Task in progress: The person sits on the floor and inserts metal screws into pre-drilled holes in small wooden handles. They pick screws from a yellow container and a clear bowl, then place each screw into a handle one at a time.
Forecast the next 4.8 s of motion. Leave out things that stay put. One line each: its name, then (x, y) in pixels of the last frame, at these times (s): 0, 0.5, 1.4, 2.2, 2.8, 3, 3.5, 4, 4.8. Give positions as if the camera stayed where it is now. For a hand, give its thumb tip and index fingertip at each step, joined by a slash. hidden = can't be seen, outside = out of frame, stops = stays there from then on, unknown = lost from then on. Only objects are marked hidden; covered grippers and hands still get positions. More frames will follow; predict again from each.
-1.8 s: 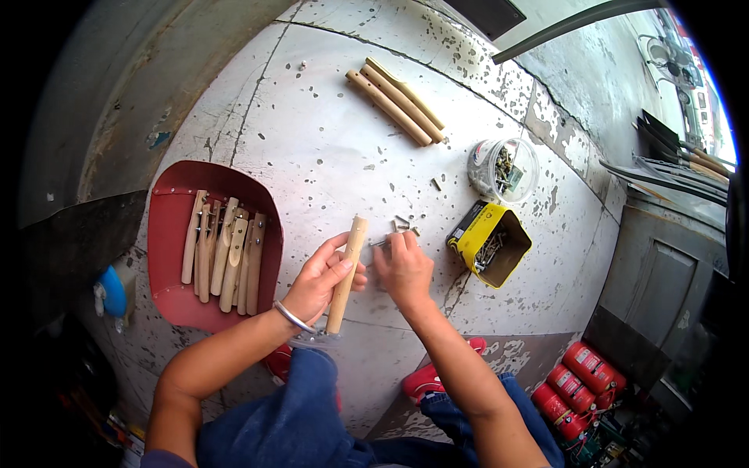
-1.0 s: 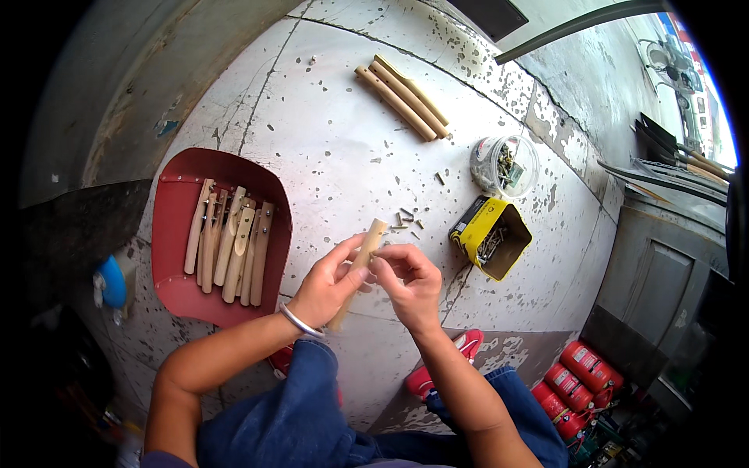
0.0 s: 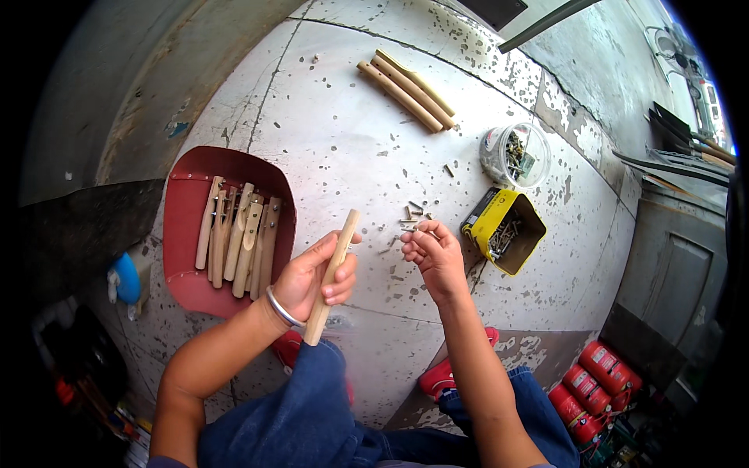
wooden handle with drilled holes: (332, 277) (355, 272) (331, 280) (344, 274) (344, 280) (353, 268) (359, 281) (341, 261) (350, 285)
metal screw: (349, 248) (365, 257) hidden hidden hidden hidden hidden hidden hidden
metal screw: (408, 230) (381, 242) (346, 232) (361, 232) hidden hidden hidden (400, 278) (410, 250)
left hand: (330, 234)/(360, 239) (359, 257)/(369, 226) (326, 228)/(354, 242) (341, 240)/(362, 237) (355, 282)/(359, 255) (359, 275)/(367, 249) (368, 286)/(376, 251) (354, 264)/(351, 237) (365, 268)/(365, 237)
right hand: (415, 232)/(416, 228) (386, 259)/(392, 246) (429, 254)/(432, 247) (431, 213)/(434, 206) (370, 273)/(380, 268) (369, 272)/(379, 269) (386, 277)/(387, 278) (407, 274)/(417, 271) (414, 254)/(413, 249)

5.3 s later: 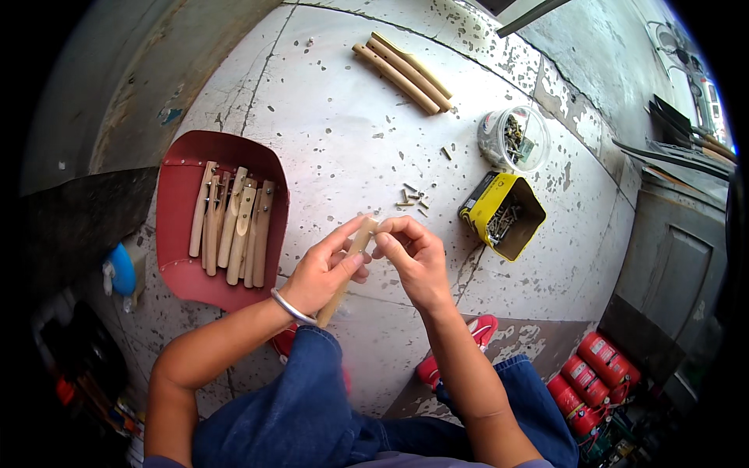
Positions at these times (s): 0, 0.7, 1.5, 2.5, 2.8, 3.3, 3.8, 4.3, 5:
wooden handle with drilled holes: (348, 269) (332, 282) stops
metal screw: (373, 232) (360, 234) (343, 236) (345, 245) (346, 240) (347, 241) (346, 243) (344, 237) (345, 237)
small metal nut: hidden (432, 183) (351, 236) (349, 245) (349, 240) stops
left hand: (360, 256)/(362, 219) (332, 223)/(356, 250) (314, 217)/(357, 250) (314, 220)/(356, 255) (320, 225)/(354, 250) (320, 225)/(354, 249) (322, 223)/(357, 246) (321, 219)/(349, 250) (325, 220)/(348, 252)
right hand: (381, 237)/(377, 233) (434, 188)/(438, 181) (360, 236)/(361, 229) (354, 247)/(353, 233) (351, 247)/(352, 234) (353, 244)/(353, 236) (387, 234)/(357, 234) (391, 230)/(359, 231) (387, 236)/(359, 235)

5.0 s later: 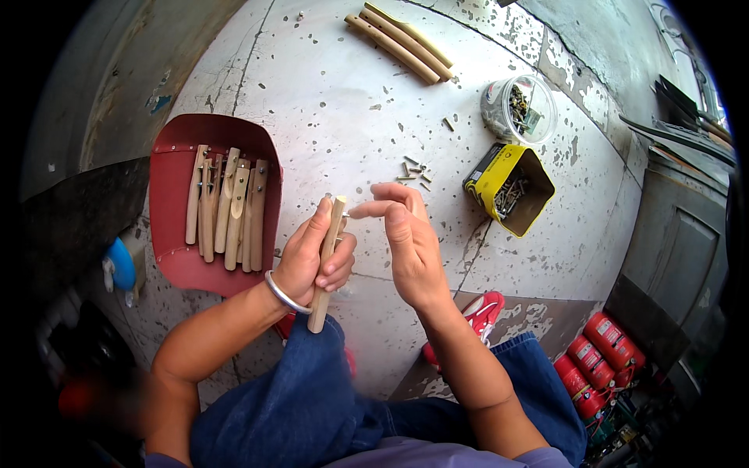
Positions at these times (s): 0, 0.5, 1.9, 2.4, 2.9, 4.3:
wooden handle with drilled holes: (326, 263) (338, 252) (337, 241) (339, 243) hidden (336, 243)
metal screw: (339, 239) (342, 220) (348, 212) (351, 216) hidden (347, 219)
metal screw: (343, 214) (345, 195) (350, 188) (355, 191) hidden (353, 190)
small metal nut: (346, 214) (345, 195) (354, 189) (358, 192) hidden (357, 192)
small metal nut: hidden (426, 165) (353, 213) (355, 217) stops
left hand: (321, 197)/(346, 230) (331, 208)/(349, 212) stops
right hand: (386, 211)/(357, 211) (433, 171)/(436, 162) (358, 215)/(353, 210) (359, 223)/(360, 213) (360, 224)/(362, 216) (368, 219)/(371, 212)

